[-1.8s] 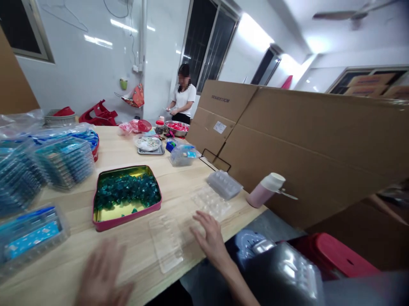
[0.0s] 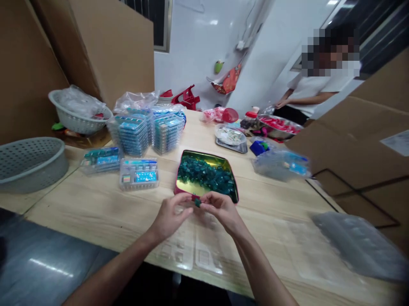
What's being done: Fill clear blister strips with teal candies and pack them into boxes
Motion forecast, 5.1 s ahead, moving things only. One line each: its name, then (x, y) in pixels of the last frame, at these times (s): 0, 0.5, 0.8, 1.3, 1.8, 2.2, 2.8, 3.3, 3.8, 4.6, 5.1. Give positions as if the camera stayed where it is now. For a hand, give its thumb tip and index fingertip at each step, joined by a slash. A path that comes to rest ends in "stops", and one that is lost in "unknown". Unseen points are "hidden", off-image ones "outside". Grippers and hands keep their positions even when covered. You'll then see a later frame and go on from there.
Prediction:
teal candy: (197, 202) (184, 210) (184, 215) stops
teal candy: hidden hidden hidden (204, 190) (199, 202) (192, 217) (182, 221) stops
teal candy: hidden hidden hidden hidden hidden hidden hidden hidden (205, 179) (190, 231) (180, 232)
left hand: (189, 210)/(192, 200) (182, 211)/(184, 213) (180, 211)/(185, 214) (180, 211)/(184, 216) (195, 208)/(195, 206) (192, 218)/(188, 218) (175, 220)/(178, 224) (182, 223)/(185, 227) (180, 218)/(183, 218) (188, 232)/(185, 229) (175, 228)/(181, 232)
right hand: (200, 204)/(202, 202) (186, 210)/(188, 213) (190, 212)/(184, 215) (205, 195)/(204, 194) (202, 203)/(202, 202) (195, 219)/(197, 218) (186, 221)/(185, 225) (204, 189)/(200, 189) (210, 186)/(205, 188) (191, 229)/(193, 227) (190, 234)/(183, 236)

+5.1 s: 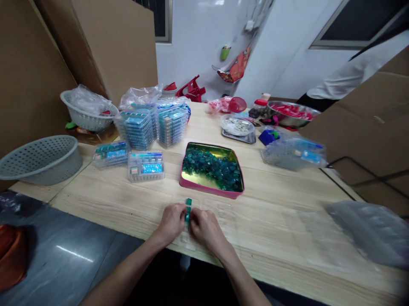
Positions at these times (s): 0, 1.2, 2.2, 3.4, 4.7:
teal candy: hidden (195, 167) (193, 214) (184, 223) (184, 223)
teal candy: hidden hidden hidden (201, 189) (185, 217)
left hand: (182, 214)/(188, 218) (186, 213)/(186, 215) (192, 216)/(190, 214) (183, 226)/(189, 230) (185, 222)/(185, 222)
right hand: (196, 220)/(190, 221) (196, 167)/(194, 168) (196, 217)/(199, 216) (200, 191)/(199, 194) (188, 217)/(187, 212)

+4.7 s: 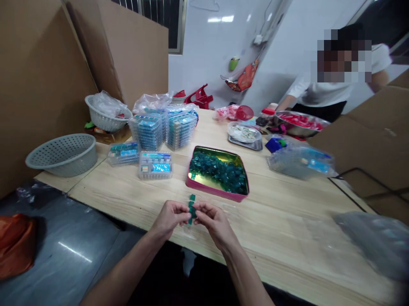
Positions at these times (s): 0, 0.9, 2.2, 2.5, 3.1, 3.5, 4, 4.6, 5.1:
clear blister tray: (184, 221) (184, 221) (163, 222) (156, 183) (155, 161) (130, 143) (124, 146) (126, 145) (128, 144)
clear blister tray: (328, 244) (328, 244) hidden hidden hidden hidden hidden (351, 251) (316, 258)
teal candy: (192, 197) (192, 197) (174, 217) (176, 180) (168, 158) (143, 140) (136, 143) hidden hidden
teal candy: (191, 204) (191, 204) (166, 220) (168, 181) (162, 158) (137, 140) (130, 144) hidden hidden
teal candy: (191, 211) (191, 211) (160, 223) (161, 182) (157, 159) (131, 141) (125, 145) hidden hidden
teal candy: (190, 221) (190, 221) (154, 227) (153, 183) (151, 159) (125, 142) (119, 145) hidden hidden
teal candy: (192, 212) (189, 226) (147, 229) (144, 182) (143, 158) (116, 142) (112, 145) hidden hidden
left hand: (192, 216)/(192, 216) (183, 229)/(187, 233) (146, 230)/(155, 223) (140, 184)/(144, 180) (142, 160)/(143, 160) (115, 145)/(114, 143) (115, 147)/(108, 143) (226, 240)/(236, 223) (218, 240)/(228, 224)
right hand: (196, 211)/(194, 208) (190, 229)/(190, 223) (183, 232)/(176, 212) (173, 180)/(174, 175) (166, 155)/(171, 161) (144, 137)/(147, 141) (140, 148)/(141, 145) (302, 231)/(304, 223) (307, 247)/(307, 251)

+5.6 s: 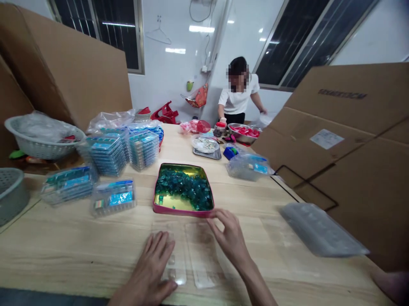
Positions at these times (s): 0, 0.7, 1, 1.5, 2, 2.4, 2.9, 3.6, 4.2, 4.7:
clear blister tray: (169, 253) (152, 265) stops
teal candy: hidden (179, 216) (167, 232) (166, 233) (165, 229) (169, 227) (167, 229) stops
teal candy: hidden hidden hidden hidden hidden hidden hidden (160, 195) (169, 239) (165, 242)
left hand: (167, 280)/(176, 242) (163, 234)/(168, 233) (168, 234)/(171, 231) (167, 234)/(167, 234) (168, 229)/(166, 229) (163, 226)/(167, 230) (163, 225)/(168, 226) (162, 224)/(166, 224) (167, 240)/(170, 243) (165, 238)/(168, 244)
right hand: (208, 218)/(208, 220) (184, 215)/(184, 215) (173, 233)/(171, 234) (169, 235)/(171, 227) (169, 231)/(173, 224) (171, 225)/(176, 224) (175, 231)/(170, 231) (165, 197)/(161, 199) (173, 240)/(171, 241) (188, 196)/(183, 197)

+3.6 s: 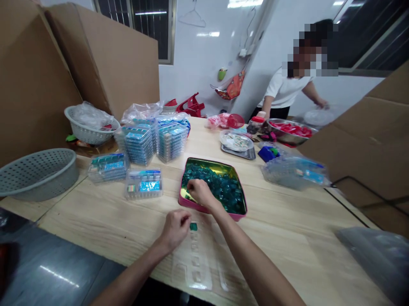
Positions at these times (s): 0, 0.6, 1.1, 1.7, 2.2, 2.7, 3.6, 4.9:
teal candy: (188, 190) (198, 237) (189, 237) stops
teal candy: hidden hidden (215, 190) (205, 219) (201, 237) (195, 246) (196, 241) (185, 246)
left hand: (189, 218)/(193, 219) (194, 235)/(197, 238) (191, 233)/(195, 239) (199, 223)/(198, 218) (197, 228)/(192, 229) (192, 239)/(194, 236) (193, 237)/(190, 228) (186, 249)/(195, 253)
right hand: (193, 192)/(188, 193) (200, 237)/(199, 238) (217, 194)/(211, 195) (205, 215)/(206, 215) (198, 232)/(194, 231) (195, 241)/(199, 241) (198, 239)/(195, 234) (218, 203)/(212, 202)

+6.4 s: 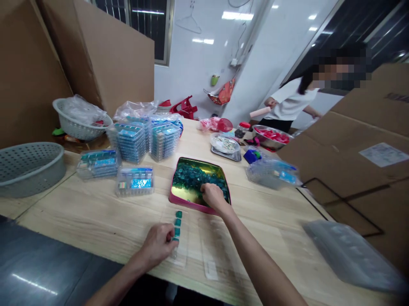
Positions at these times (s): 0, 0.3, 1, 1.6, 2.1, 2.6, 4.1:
teal candy: (203, 191) (196, 203) (171, 249) (172, 246) (171, 246) (170, 248) (167, 256)
left hand: (174, 242)/(173, 243) (176, 226)/(173, 229) (168, 251)/(172, 251) (167, 247)/(173, 247) (164, 251)/(172, 245) (162, 253)/(171, 246) (165, 266)/(170, 262)
right hand: (207, 194)/(200, 191) (199, 206)/(196, 204) (173, 253)/(171, 255) (173, 248)/(175, 249) (174, 247)/(174, 245) (173, 250)/(174, 249) (171, 255)/(164, 259)

